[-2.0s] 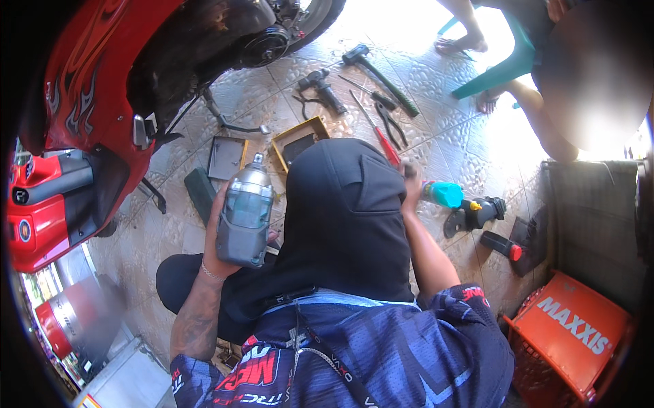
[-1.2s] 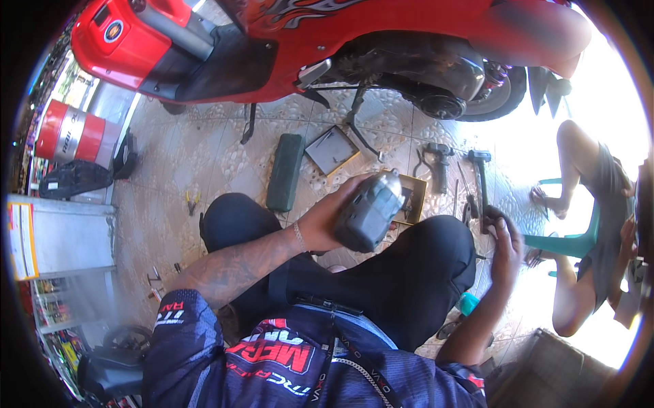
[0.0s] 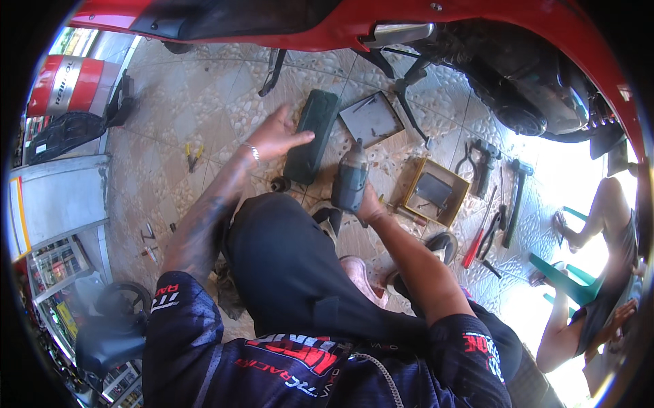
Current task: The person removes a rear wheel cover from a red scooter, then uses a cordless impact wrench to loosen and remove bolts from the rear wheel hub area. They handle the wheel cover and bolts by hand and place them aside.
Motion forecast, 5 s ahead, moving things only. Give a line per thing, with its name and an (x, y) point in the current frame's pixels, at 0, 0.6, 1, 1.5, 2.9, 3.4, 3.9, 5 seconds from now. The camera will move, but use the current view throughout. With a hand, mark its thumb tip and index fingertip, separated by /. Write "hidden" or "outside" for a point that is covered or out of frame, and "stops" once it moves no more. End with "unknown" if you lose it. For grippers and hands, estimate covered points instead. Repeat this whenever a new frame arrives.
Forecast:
cordless impact wrench: (350, 182) (373, 194) (371, 184) (362, 185) stops
green socket set case: (312, 136) (314, 136) (315, 135) (316, 140) (318, 149) (318, 151) (310, 148) (310, 152)
left hand: (309, 136)/(288, 109) (320, 167)/(287, 141) (322, 165)/(291, 144) (324, 168)/(292, 149) (317, 178)/(296, 154) (316, 179)/(297, 156) (295, 162)/(288, 150) (298, 163)/(288, 152)
right hand: (337, 194)/(341, 175) (348, 199)/(357, 177) (361, 197)/(368, 181) (322, 186)/(329, 188) (314, 117)/(340, 128) (318, 122)/(346, 131) (284, 146)/(291, 149) (313, 144)/(305, 138)

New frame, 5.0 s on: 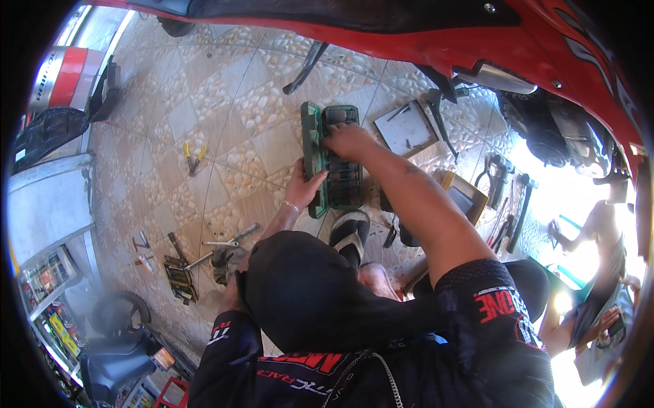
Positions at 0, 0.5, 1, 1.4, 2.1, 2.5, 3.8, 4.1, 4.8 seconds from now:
cordless impact wrench: (405, 226) (405, 226) (405, 226) (405, 226) (418, 216) (459, 196) (511, 152) stops
green socket set case: (336, 159) (334, 159) (334, 156) (333, 155) (335, 155) (337, 153) (400, 187) stops
deep impact socket: hidden (461, 106) (515, 94) (514, 95) (505, 99) stops
left hand: (325, 172)/(311, 157) (326, 171)/(311, 158) (328, 170)/(310, 155) (327, 170)/(309, 155) (339, 170)/(312, 152) (343, 179)/(310, 147) (474, 172)/(465, 116) (472, 180)/(472, 117) (476, 181)/(469, 117)
right hand: (339, 150)/(329, 142) (451, 101)/(455, 104) (507, 77)/(501, 71) (495, 75)/(493, 67) (410, 211)/(416, 179) (407, 179)/(417, 163) (435, 123)/(451, 111) (440, 129)/(454, 114) (454, 119)/(445, 110)

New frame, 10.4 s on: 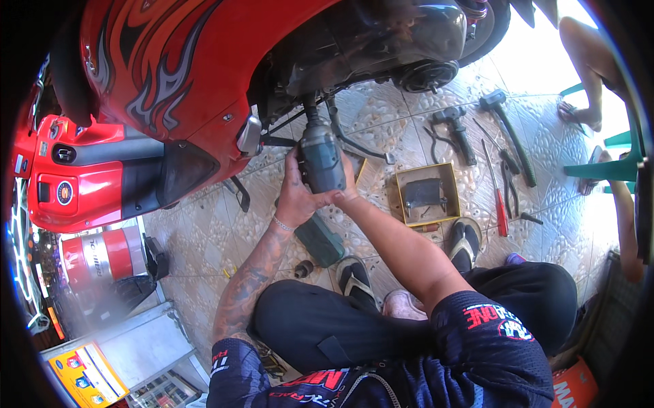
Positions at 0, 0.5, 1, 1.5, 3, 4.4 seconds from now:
cordless impact wrench: (321, 160) (321, 157) (322, 156) (322, 157) (350, 235) (351, 237)
deep impact socket: (310, 107) (311, 105) (310, 104) (311, 105) (350, 191) (352, 199)
left hand: (341, 196)/(304, 144) (341, 192)/(307, 140) (341, 191)/(304, 139) (341, 190)/(307, 140) (343, 244)/(341, 204) (339, 237)/(321, 199)
right hand: (327, 149)/(313, 144) (321, 150)/(318, 140) (320, 148)/(314, 142) (331, 141)/(319, 137) (349, 124)/(348, 126) (316, 77)/(317, 71)

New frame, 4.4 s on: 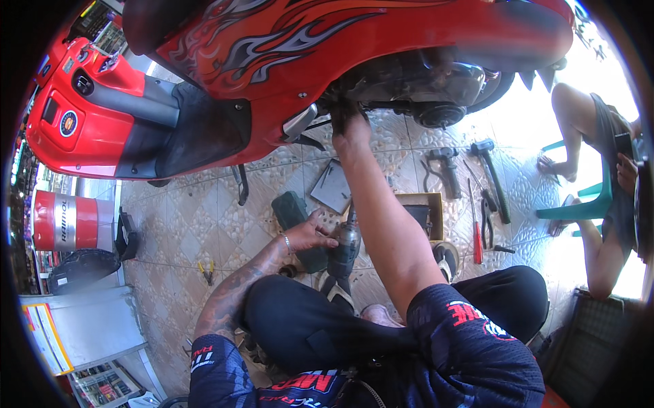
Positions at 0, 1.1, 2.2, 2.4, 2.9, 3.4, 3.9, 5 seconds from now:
round metal hub washer: hidden hidden hidden hidden (369, 199) (368, 197) (368, 201) (349, 181)
right hand: (349, 97)/(350, 93) (350, 95)/(347, 93) (378, 203)/(386, 200) (363, 214)/(368, 210) (367, 206)/(369, 200) (367, 201)/(367, 196) (364, 210)/(366, 199) (361, 112)/(378, 99)

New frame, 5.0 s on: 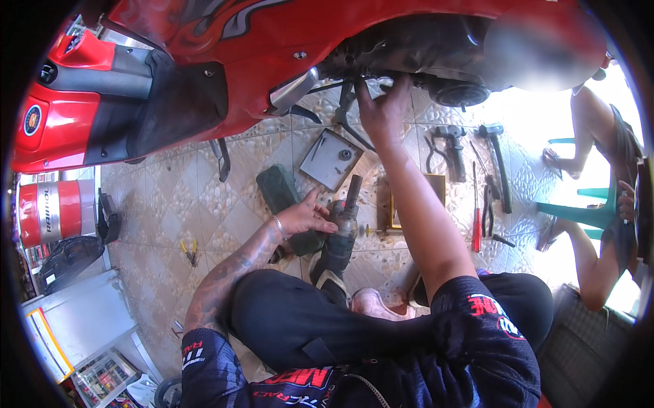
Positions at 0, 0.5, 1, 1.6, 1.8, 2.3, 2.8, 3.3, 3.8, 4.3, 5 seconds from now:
left hand: (334, 229)/(319, 190) (335, 228)/(313, 191) (335, 228)/(316, 191) (335, 228)/(316, 191) (335, 228)/(316, 191) (334, 227)/(313, 192) (335, 229)/(314, 192) (334, 228)/(314, 190) (332, 227)/(313, 191) (333, 228)/(314, 193) (348, 109)/(309, 62)
right hand: (367, 80)/(389, 67) (365, 68)/(363, 57) (370, 57)/(348, 58) (381, 36)/(356, 33) (379, 38)/(354, 35) (390, 34)/(356, 20) (385, 42)/(355, 35) (362, 70)/(373, 56) (364, 71)/(362, 56) (364, 70)/(368, 56) (358, 73)/(374, 70)

